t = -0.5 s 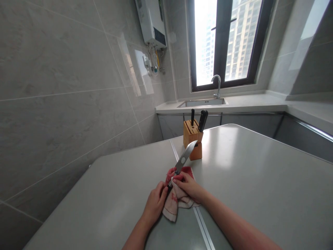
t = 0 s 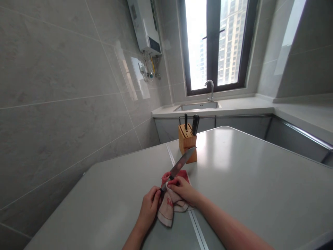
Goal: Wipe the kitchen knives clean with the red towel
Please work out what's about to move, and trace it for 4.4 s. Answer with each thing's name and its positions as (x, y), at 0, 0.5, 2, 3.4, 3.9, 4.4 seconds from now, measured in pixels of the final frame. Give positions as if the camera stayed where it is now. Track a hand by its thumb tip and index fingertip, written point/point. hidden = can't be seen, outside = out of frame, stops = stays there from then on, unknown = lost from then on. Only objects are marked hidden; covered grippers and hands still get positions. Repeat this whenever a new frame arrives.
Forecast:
large kitchen knife with black and steel handle: (175, 171) (167, 159) (180, 125) (185, 131) stops
small black-handled knife: (186, 123) (186, 123) (186, 123) hidden (159, 102) (161, 170)
left hand: (161, 191)/(162, 197) (150, 177)/(150, 176) (178, 111)/(166, 117) (189, 116)/(189, 117) (160, 100)/(159, 97) (154, 188)/(150, 184)
right hand: (168, 185)/(168, 183) (169, 184)/(168, 181) (170, 184)/(168, 179) (169, 185)/(169, 181) (170, 184)/(168, 180) (174, 176)/(170, 175)

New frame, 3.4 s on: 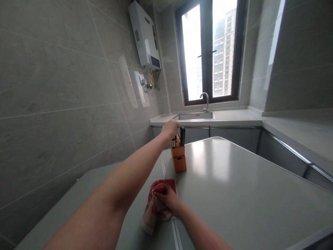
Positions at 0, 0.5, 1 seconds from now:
small black-handled knife: hidden (147, 117) (151, 179)
left hand: (177, 128)/(178, 129) (146, 117)/(146, 114) (141, 197)/(138, 193)
right hand: (154, 193)/(155, 190) (154, 192)/(154, 189) (159, 185)/(157, 184)

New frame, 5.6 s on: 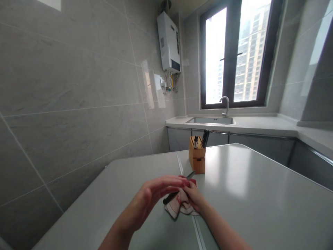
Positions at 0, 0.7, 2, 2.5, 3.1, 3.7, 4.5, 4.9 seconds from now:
small black-handled knife: (176, 192) (179, 188) (165, 182) (172, 184) (177, 186) stops
red and white towel: (181, 200) (182, 196) (183, 192) (181, 193) stops
left hand: (150, 188)/(169, 187) (171, 195)/(170, 198) (152, 185)/(153, 189) (158, 186)/(159, 192) (167, 193)/(168, 193) (170, 195)/(171, 196) (167, 192)/(167, 197) (167, 191)/(167, 196)
right hand: (182, 183)/(180, 182) (182, 182)/(181, 181) (189, 176)/(188, 177) (183, 180)/(182, 179) (185, 178)/(183, 178) (179, 187)/(179, 184) (182, 182)/(181, 180) (183, 180)/(181, 178)

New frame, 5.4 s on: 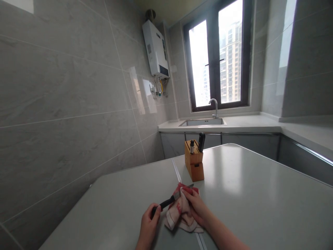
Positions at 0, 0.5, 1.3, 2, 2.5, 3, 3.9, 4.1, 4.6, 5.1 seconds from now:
small black-handled knife: (172, 199) (166, 198) (162, 194) (175, 203) (170, 199) (163, 200) (167, 192) (175, 199) (176, 203) (176, 204)
left hand: (161, 206)/(161, 212) (153, 202)/(154, 207) (150, 201)/(151, 208) (167, 212)/(167, 213) (157, 204)/(156, 207) (148, 204)/(146, 201) (155, 203)/(157, 200) (163, 209)/(165, 205) (172, 216)/(174, 219) (170, 215)/(172, 221)
right hand: (184, 189)/(181, 189) (186, 187)/(184, 187) (187, 187)/(185, 187) (179, 201)/(178, 194) (183, 191)/(182, 190) (185, 189)/(184, 189) (180, 196)/(179, 192) (179, 200)/(177, 194) (178, 201)/(177, 196) (177, 202)/(177, 196)

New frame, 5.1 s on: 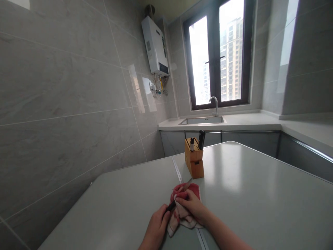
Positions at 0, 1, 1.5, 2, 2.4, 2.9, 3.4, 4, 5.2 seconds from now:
small black-handled knife: (176, 201) (176, 194) (163, 189) (166, 189) (168, 190) stops
left hand: (171, 211)/(173, 217) (170, 210)/(173, 215) (161, 204)/(165, 206) (163, 205)/(167, 204) (164, 205)/(169, 207) (165, 205)/(170, 211) (167, 207)/(172, 210) (166, 206)/(172, 204) (165, 205)/(169, 202)
right hand: (178, 199)/(178, 193) (178, 200)/(178, 196) (177, 206)/(174, 194) (178, 202)/(175, 194) (179, 199)/(176, 196) stops

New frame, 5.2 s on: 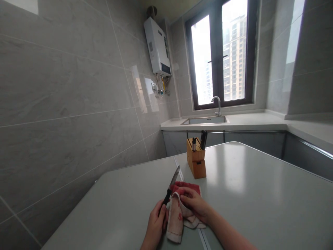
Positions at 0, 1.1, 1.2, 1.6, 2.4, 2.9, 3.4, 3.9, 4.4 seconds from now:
small black-handled knife: (170, 190) (177, 198) (177, 198) (177, 198) (176, 196) (178, 198) (178, 198) (173, 188) (179, 195)
left hand: (167, 204)/(170, 201) (173, 210)/(177, 202) (172, 210)/(176, 202) (172, 209)/(176, 201) (169, 207)/(174, 201) (173, 209)/(177, 204) (173, 210)/(177, 212) (166, 203)/(169, 210) (170, 206)/(176, 209)

